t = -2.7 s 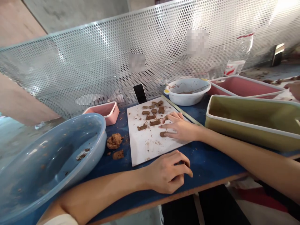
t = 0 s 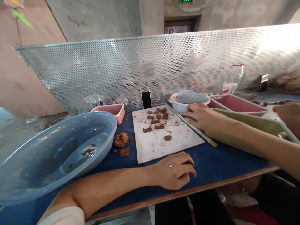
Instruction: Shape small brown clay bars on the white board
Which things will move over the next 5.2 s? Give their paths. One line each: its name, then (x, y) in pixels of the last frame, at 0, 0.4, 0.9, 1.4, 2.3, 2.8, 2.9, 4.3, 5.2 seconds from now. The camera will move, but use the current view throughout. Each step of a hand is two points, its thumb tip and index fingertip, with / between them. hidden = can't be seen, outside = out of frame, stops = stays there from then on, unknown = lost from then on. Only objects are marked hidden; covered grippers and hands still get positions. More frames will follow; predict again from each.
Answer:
right hand: (186, 119)/(180, 116) (173, 139)/(166, 136) (173, 141)/(166, 138) (173, 141)/(166, 140) (175, 137)/(168, 134) (174, 139)/(170, 139) (174, 138)/(168, 136) (173, 139)/(165, 133) (168, 138)/(165, 138)

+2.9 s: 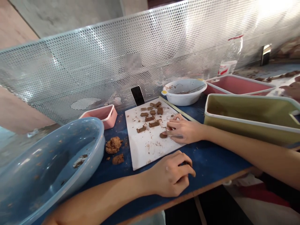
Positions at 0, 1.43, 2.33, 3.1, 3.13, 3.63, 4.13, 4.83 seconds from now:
right hand: (170, 136)/(164, 134) (168, 137)/(160, 131) (164, 136)/(161, 136) (167, 137)/(161, 134) (167, 137)/(160, 133) (164, 137)/(160, 136) (164, 140)/(161, 132) (164, 137)/(163, 135)

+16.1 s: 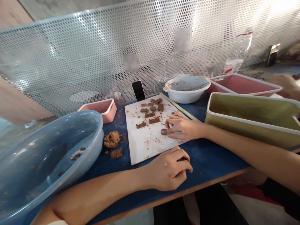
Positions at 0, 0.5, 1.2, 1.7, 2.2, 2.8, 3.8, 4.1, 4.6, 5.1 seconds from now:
right hand: (168, 136)/(163, 135) (167, 133)/(161, 129) (165, 135)/(164, 130) (164, 133)/(167, 131) (164, 131)/(166, 129) (164, 124)/(166, 126) (164, 131)/(166, 129) (167, 136)/(164, 133) (170, 136)/(164, 136) (165, 135)/(166, 127)

